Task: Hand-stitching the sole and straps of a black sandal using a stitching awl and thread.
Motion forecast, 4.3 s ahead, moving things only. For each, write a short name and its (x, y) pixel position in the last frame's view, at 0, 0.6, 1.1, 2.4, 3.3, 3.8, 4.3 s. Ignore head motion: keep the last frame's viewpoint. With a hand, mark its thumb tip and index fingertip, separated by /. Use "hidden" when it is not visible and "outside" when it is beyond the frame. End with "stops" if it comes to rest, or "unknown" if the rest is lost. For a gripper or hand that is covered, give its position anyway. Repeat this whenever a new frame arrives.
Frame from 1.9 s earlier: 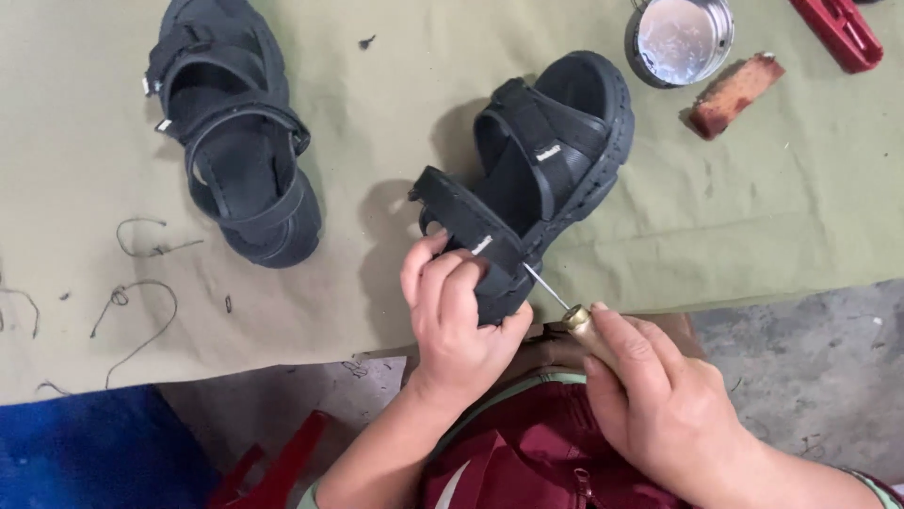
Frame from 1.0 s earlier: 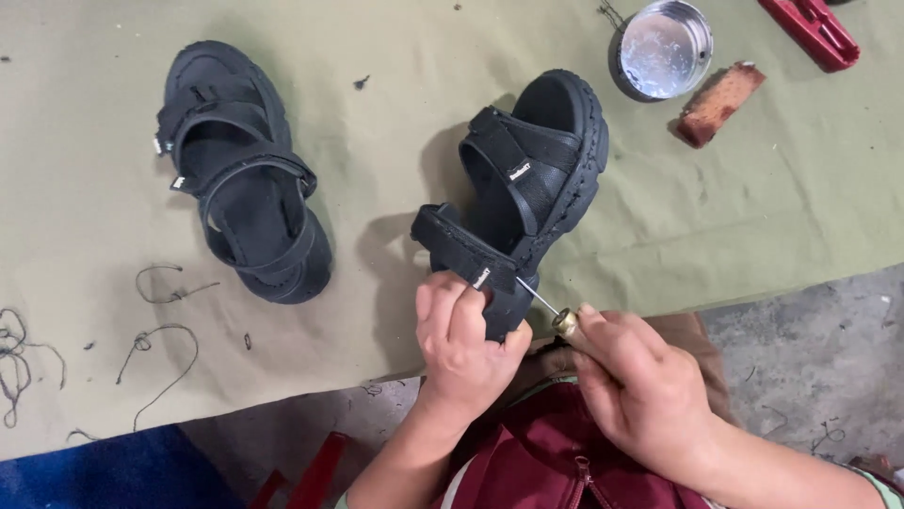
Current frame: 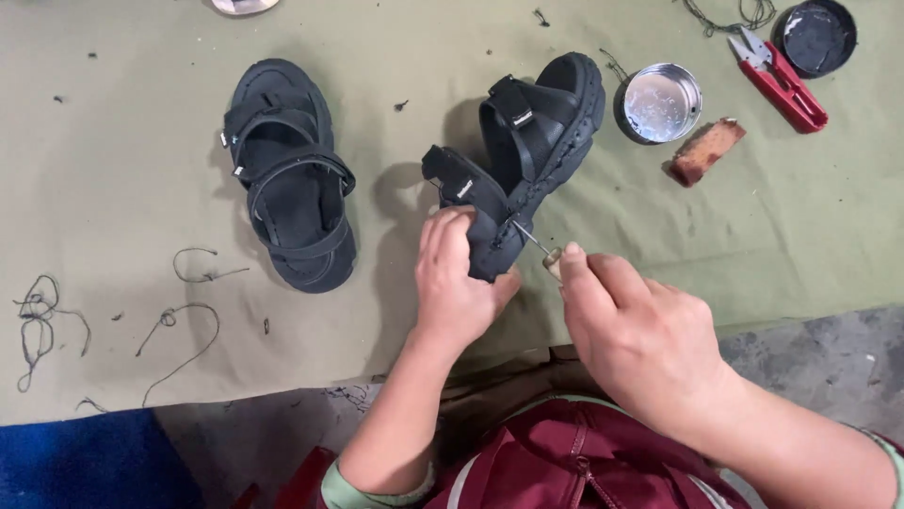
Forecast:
black sandal: (516, 165) (515, 158) (516, 156) (494, 153) (491, 150) (493, 150) (489, 157)
wooden-handled stitching awl: (558, 264) (561, 260) (570, 261) (583, 268) (568, 258) (571, 258) (581, 261)
left hand: (509, 268)/(476, 218) (522, 254)/(484, 233) (506, 249)/(488, 235) (494, 224)/(497, 231) (491, 222)/(497, 233) (493, 224)/(499, 235) (524, 264)/(493, 237)
right hand: (570, 276)/(570, 254) (571, 285)/(566, 254) (574, 278)/(568, 260) (591, 282)/(592, 252) (583, 270)/(571, 255) (581, 271)/(574, 252) (597, 270)/(585, 254)

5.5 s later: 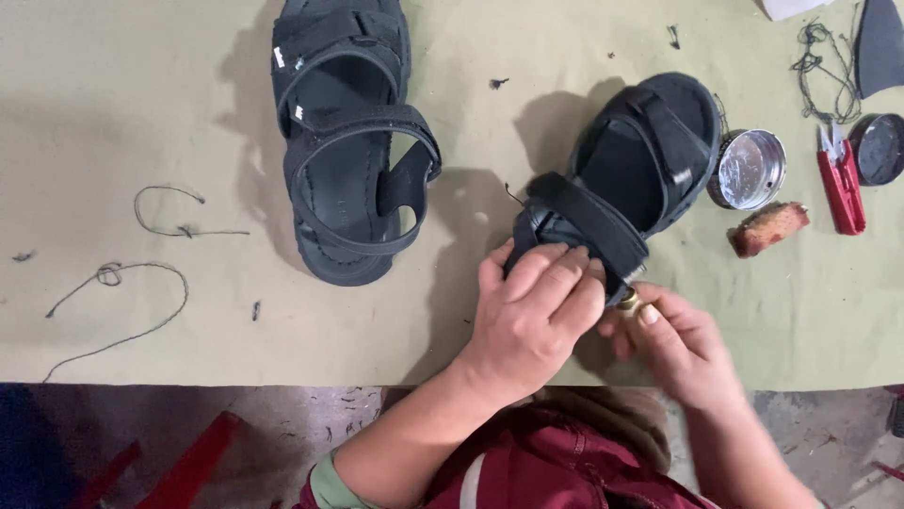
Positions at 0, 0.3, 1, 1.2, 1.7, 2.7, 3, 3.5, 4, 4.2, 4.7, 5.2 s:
black sandal: (621, 191) (621, 222) (606, 229) (599, 234) (608, 228) (627, 218) (644, 218) (644, 212) (653, 217) (648, 216) (648, 222) (642, 214)
wooden-handled stitching awl: (629, 304) (622, 343) (622, 343) (622, 343) (622, 343) (622, 343) (622, 343) (622, 343) (622, 343) (622, 331) (619, 325) (620, 319)
left hand: (589, 272)/(596, 276) (594, 282)/(592, 306) (583, 288)/(595, 304) (575, 289)/(590, 307) (583, 288)/(600, 289) (601, 276)/(592, 298) (605, 296)/(599, 295) (604, 296)/(614, 274) (628, 339)/(618, 329) (608, 330)/(608, 325) (607, 342)/(605, 343) (628, 327)/(618, 322)
right hand: (642, 312)/(615, 311) (713, 251)/(682, 269) (557, 258)/(612, 242) (557, 234)/(609, 251) (589, 233)/(602, 209) (659, 243)/(669, 229) (665, 249)/(672, 253) (661, 266)/(663, 270) (670, 306)/(667, 291) (625, 342)/(630, 301) (611, 336)/(628, 323) (610, 328)/(629, 317)

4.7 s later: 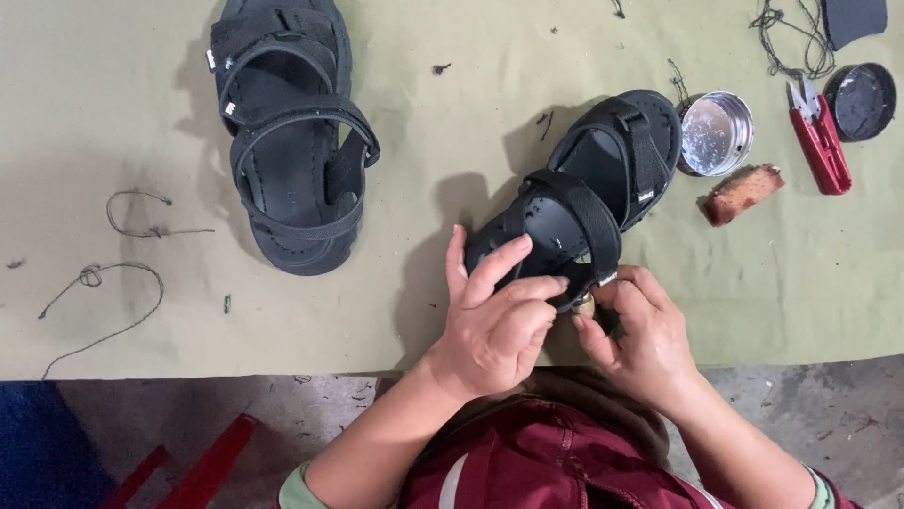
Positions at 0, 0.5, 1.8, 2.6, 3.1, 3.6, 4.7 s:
black sandal: (582, 198) (582, 191) (587, 198) (593, 207) (600, 211) (603, 216) (610, 220)
wooden-handled stitching awl: (585, 307) (589, 301) (583, 310) (583, 327) (589, 328) (594, 337) (599, 347)
left hand: (548, 318)/(553, 321) (578, 305)/(564, 299) (536, 261)/(543, 275) (521, 245)/(527, 275) (525, 245)/(532, 275) stops
right hand: (579, 318)/(598, 305) (581, 311)/(601, 300) (568, 309)/(584, 298) (572, 336)/(570, 321) (578, 342)/(590, 311) (587, 347)/(578, 330) (590, 358)/(588, 333)

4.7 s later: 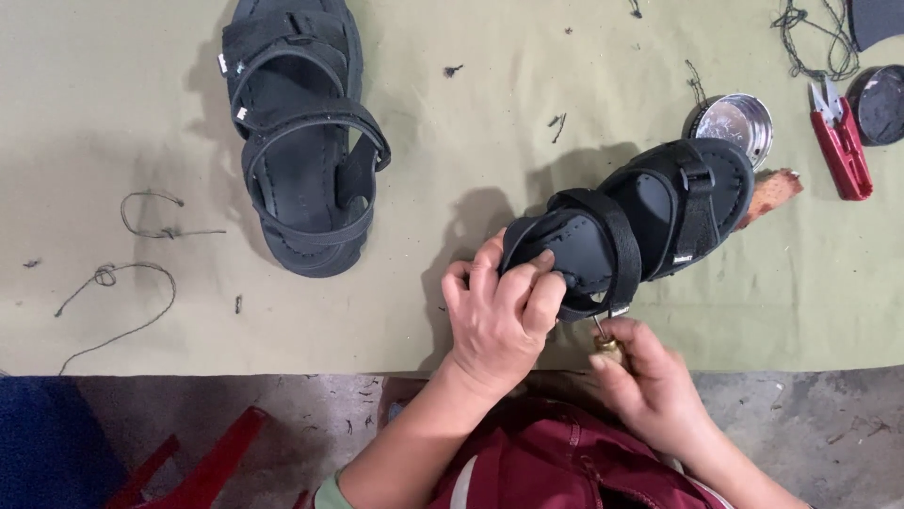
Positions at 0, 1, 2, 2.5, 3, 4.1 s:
black sandal: (624, 226) (615, 186) (582, 170) (589, 168) (586, 171) (532, 161)
wooden-handled stitching awl: (609, 351) (774, 280) stops
short piece of black thread: hidden (600, 267) (610, 292) (633, 293) (728, 295) hidden
left hand: (542, 250)/(546, 279) (564, 265)/(558, 265) (540, 257)/(564, 275) (539, 260)/(567, 280) (547, 254)/(567, 275) (562, 270)/(493, 253)
right hand: (599, 362)/(598, 337) (603, 299)/(615, 263) (611, 294)/(593, 297) (646, 298)/(635, 290) (703, 281)/(702, 274) (645, 410)/(630, 410)

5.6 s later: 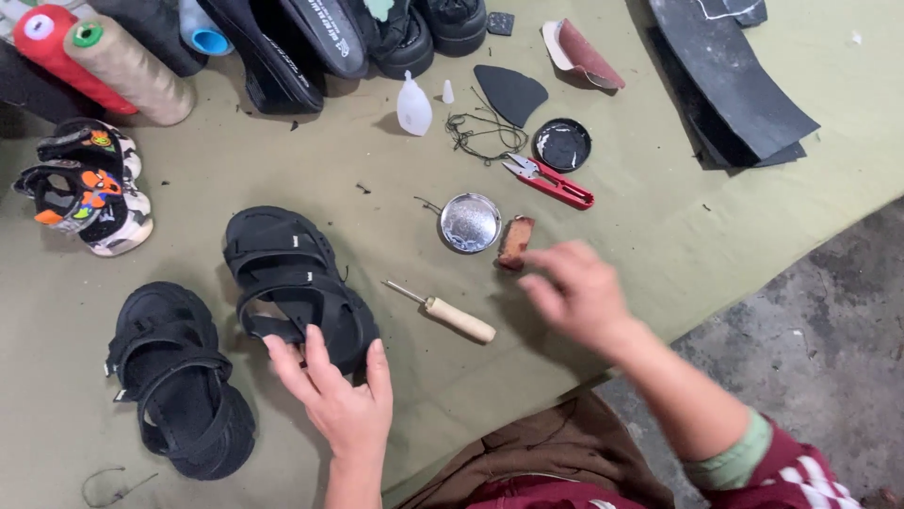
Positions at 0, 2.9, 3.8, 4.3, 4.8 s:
large spool of black thread: hidden outside (845, 249) (564, 458) (439, 395)
left hand: (376, 346)/(312, 332) (714, 221)/(721, 222) (719, 233)/(712, 249) outside/(549, 400) (471, 422)/(431, 350)
right hand: (532, 279)/(529, 259) outside (828, 266)/(888, 242) (575, 489)/(566, 415) (488, 400)/(491, 392)

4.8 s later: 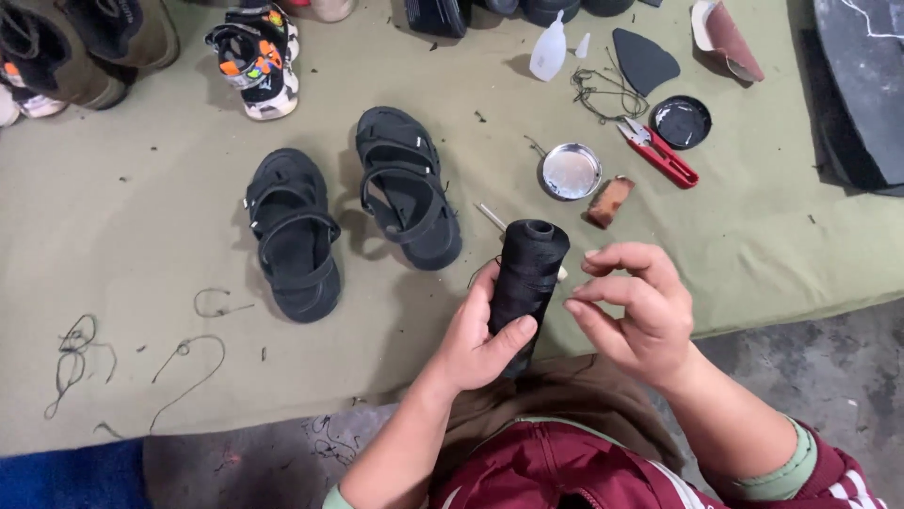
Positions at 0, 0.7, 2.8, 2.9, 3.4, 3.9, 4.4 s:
large spool of black thread: (524, 290) (526, 254) (377, 262) (389, 262) (392, 255) (399, 256) (424, 274)
red thread snips: (658, 153) (658, 153) (658, 153) (658, 153) (688, 157) (600, 248) (503, 281)
left hand: (549, 317)/(525, 253) (543, 290)/(522, 228) (359, 275)/(397, 246) (375, 276)/(403, 245) (379, 269)/(407, 239) (388, 272)/(412, 232) (417, 287)/(436, 250)
right hand: (573, 299)/(580, 291) (608, 229)/(610, 241) outside/(755, 15) (704, 5)/(733, 42) (718, 179)/(714, 185) (613, 270)/(579, 220) (498, 256)/(480, 260)

